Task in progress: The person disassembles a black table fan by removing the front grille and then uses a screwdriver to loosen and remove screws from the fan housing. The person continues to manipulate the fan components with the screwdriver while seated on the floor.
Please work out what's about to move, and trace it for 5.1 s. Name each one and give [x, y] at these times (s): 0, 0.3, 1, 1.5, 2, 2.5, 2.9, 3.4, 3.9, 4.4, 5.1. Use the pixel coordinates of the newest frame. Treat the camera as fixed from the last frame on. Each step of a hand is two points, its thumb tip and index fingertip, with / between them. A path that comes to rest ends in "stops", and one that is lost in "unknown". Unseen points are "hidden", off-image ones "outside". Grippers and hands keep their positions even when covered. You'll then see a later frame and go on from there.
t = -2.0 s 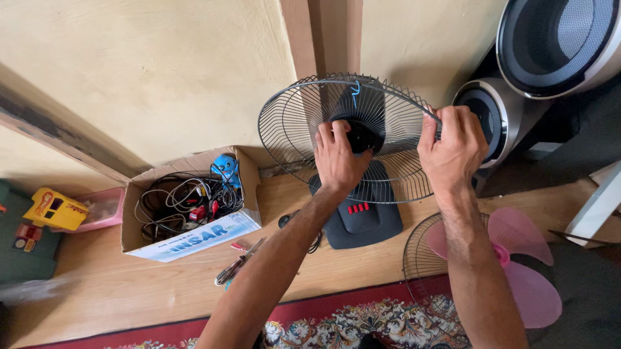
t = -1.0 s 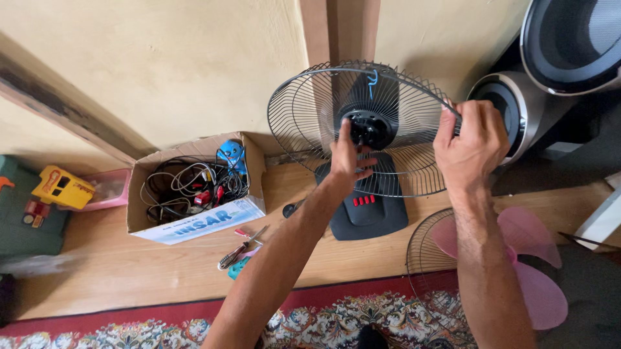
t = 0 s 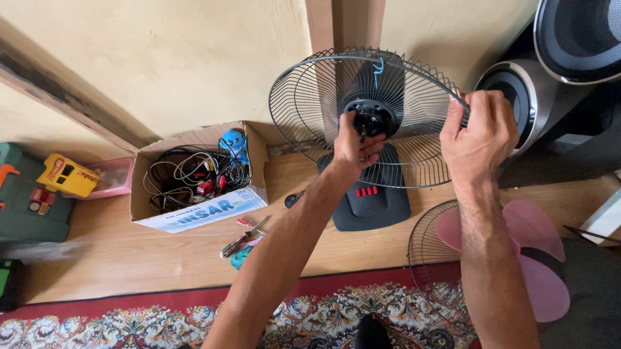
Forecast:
black wire rear fan grille: [369, 119] [369, 118] [367, 118] [367, 118] [370, 119] [369, 118] [369, 117] [368, 119] [370, 119] [373, 119] [386, 132]
black plastic ring nut: [371, 122] [369, 119] [366, 122] [366, 123] [368, 125] [369, 125] [368, 125] [368, 128] [364, 123] [367, 129] [321, 185]
left hand: [351, 113]/[371, 127] [375, 113]/[347, 121] [385, 122]/[345, 116] [347, 124]/[370, 133] [371, 142]/[350, 116] [397, 160]/[376, 138] [396, 158]/[391, 126] [385, 160]/[379, 145] [370, 143]/[369, 111] [365, 147]/[375, 118] [323, 200]/[319, 170]
right hand: [456, 97]/[464, 108] [459, 96]/[467, 107] [458, 97]/[465, 106] [458, 98]/[466, 109] [460, 99]/[468, 108] [459, 98]/[467, 108] [461, 102]/[468, 109] [460, 101]/[468, 111] [462, 105]/[471, 109] [462, 109]/[476, 103] [341, 170]/[346, 159]

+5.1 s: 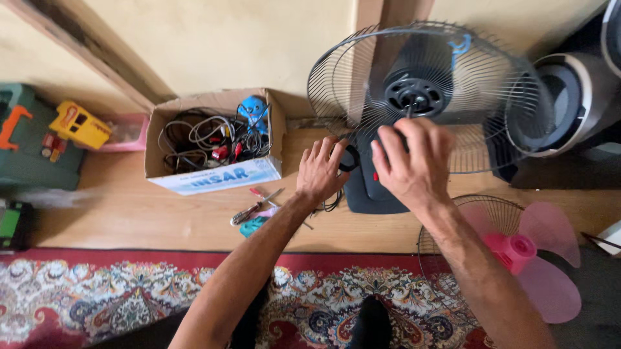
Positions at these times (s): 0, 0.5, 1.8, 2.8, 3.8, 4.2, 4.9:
black wire rear fan grille: [423, 97] [423, 97] [423, 97] [423, 97] [434, 124] [437, 144] [459, 221]
black plastic ring nut: [346, 158] [325, 208] [329, 222] stops
left hand: [345, 174]/[346, 142] [326, 223]/[325, 194] [325, 224]/[325, 199] [343, 100]/[322, 66] [326, 86]/[334, 68] [320, 100]/[329, 85] [346, 139]/[358, 117]
right hand: [376, 142]/[383, 131] [340, 201]/[335, 182] [347, 214]/[340, 195] [490, 135]/[525, 97] [565, 73]/[567, 57] [573, 95]/[568, 80] outside

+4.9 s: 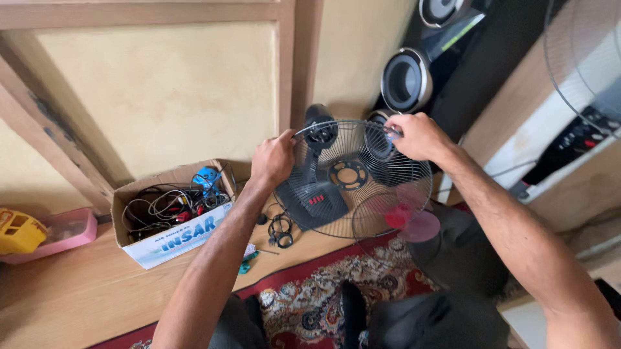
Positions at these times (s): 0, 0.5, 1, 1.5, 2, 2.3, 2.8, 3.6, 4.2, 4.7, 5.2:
black wire rear fan grille: [351, 177] [374, 189] [393, 170] [382, 165] [369, 167] [369, 170] [367, 170] [362, 166] [361, 164] [361, 166] [367, 173]
small blue wire tie: hidden hidden hidden hidden hidden hidden hidden [381, 148] [384, 150] [392, 155] [364, 209]
left hand: [293, 141]/[295, 134] [335, 144]/[338, 135] [335, 163]/[329, 157] [335, 177]/[331, 176] [352, 188]/[349, 188] [356, 193]/[354, 191] [366, 188]/[364, 185] [375, 145]/[381, 152] [376, 143]/[382, 150] [375, 144]/[379, 152] [357, 192]/[359, 196]
right hand: [392, 137]/[389, 126] [404, 149]/[399, 139] [421, 138]/[420, 132] [402, 140]/[402, 134] [387, 149]/[387, 143] [383, 150]/[384, 144] [381, 152]/[385, 146] [377, 156]/[385, 140] [385, 153]/[388, 149] [393, 155]/[395, 153] [365, 206]/[364, 206]

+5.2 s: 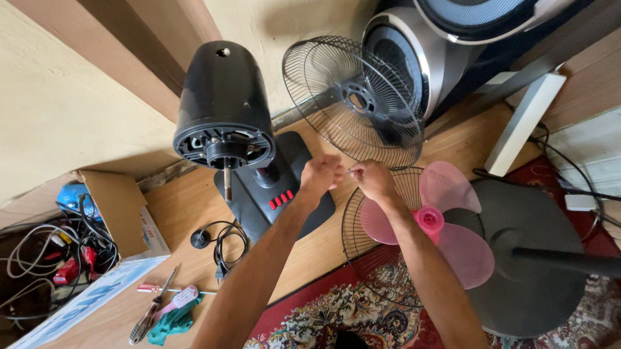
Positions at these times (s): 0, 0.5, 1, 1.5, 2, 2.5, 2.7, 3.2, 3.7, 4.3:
screwdriver with patterned handle: [146, 321] [146, 321] [146, 321] [146, 321] [146, 321] [144, 318] [151, 315] [139, 318] [61, 340] outside
metal screwdriver shaft: [169, 281] [169, 281] [169, 281] [169, 281] [169, 281] [164, 286] [169, 283] [160, 279] [91, 281] outside
left hand: [336, 158]/[340, 162] [323, 185]/[324, 189] [293, 202]/[288, 202] [243, 222]/[240, 220] [187, 289]/[184, 280] [140, 327]/[140, 317] [143, 328]/[140, 317] [130, 336]/[129, 320] outside outside
right hand: [352, 171]/[351, 170] [350, 173]/[351, 172] [310, 187]/[312, 178] [268, 240]/[268, 230] [228, 280]/[225, 271] [203, 301]/[197, 291] [199, 304]/[195, 293] [185, 305]/[179, 291] [110, 325]/[105, 293] outside

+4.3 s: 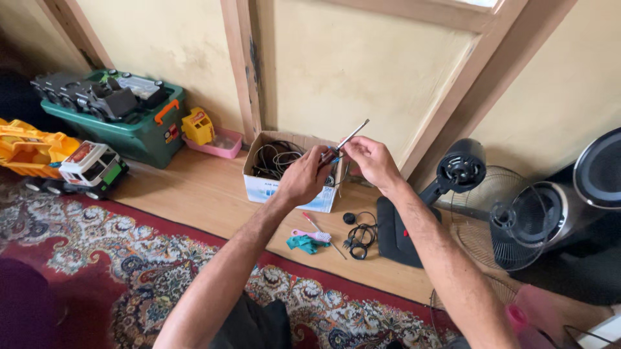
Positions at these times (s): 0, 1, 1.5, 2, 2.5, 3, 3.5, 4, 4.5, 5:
screwdriver with patterned handle: [326, 158] [359, 168] [381, 169] [386, 173] [386, 185] [378, 171] [376, 175] [388, 169] [422, 165] [498, 189]
metal screwdriver shaft: [353, 134] [463, 119] [427, 158] [418, 168] [417, 178] [412, 156] [406, 162] [416, 141] [436, 126] [514, 138]
left hand: [328, 168]/[325, 152] [366, 175]/[367, 149] [391, 175]/[396, 149] [396, 179]/[402, 154] [395, 191]/[403, 170] [386, 177]/[393, 155] [386, 182]/[392, 159] [394, 172]/[394, 155] [423, 164]/[426, 152] [458, 171]/[452, 166]
right hand: [348, 146]/[342, 143] [462, 114]/[447, 118] [433, 163]/[430, 152] [425, 171]/[421, 161] [408, 180]/[411, 172] [432, 138]/[434, 136] [424, 144]/[424, 147] [407, 165]/[404, 161] [433, 168]/[425, 163] [515, 164]/[505, 172]

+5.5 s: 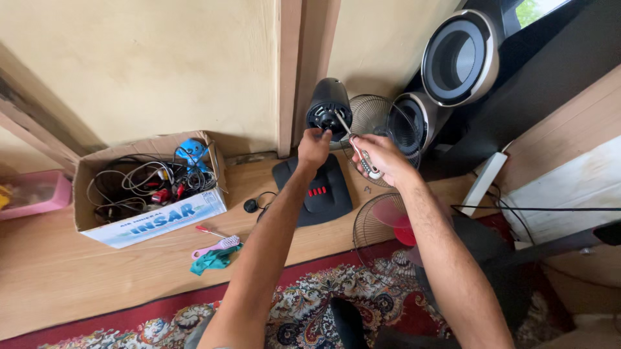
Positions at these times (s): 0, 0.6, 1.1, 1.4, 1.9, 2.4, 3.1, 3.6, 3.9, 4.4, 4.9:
black table fan body with red buttons: [320, 160] [309, 159] [307, 156] [308, 156] [310, 154] [311, 153] [311, 152] [309, 153] stops
screwdriver with patterned handle: [365, 159] [353, 162] [353, 160] [353, 160] [354, 158] [356, 158] [356, 159] [352, 156] [352, 155] [348, 146] [361, 159]
left hand: [330, 130]/[317, 129] [322, 118]/[333, 137] [320, 117]/[343, 141] [322, 119]/[344, 135] [325, 118]/[346, 132] [327, 117]/[348, 131] [330, 119]/[352, 134] [330, 121]/[351, 134] [331, 122]/[350, 131] [328, 119]/[344, 130] [333, 127]/[308, 104]
right hand: [355, 139]/[352, 143] [346, 142]/[341, 135] [346, 140]/[342, 134] [345, 140]/[340, 134] [347, 138]/[343, 132] [348, 139]/[344, 132] [350, 137]/[344, 132] [341, 138]/[339, 130] [342, 140]/[342, 130] [340, 139]/[341, 127] [348, 143]/[346, 144]

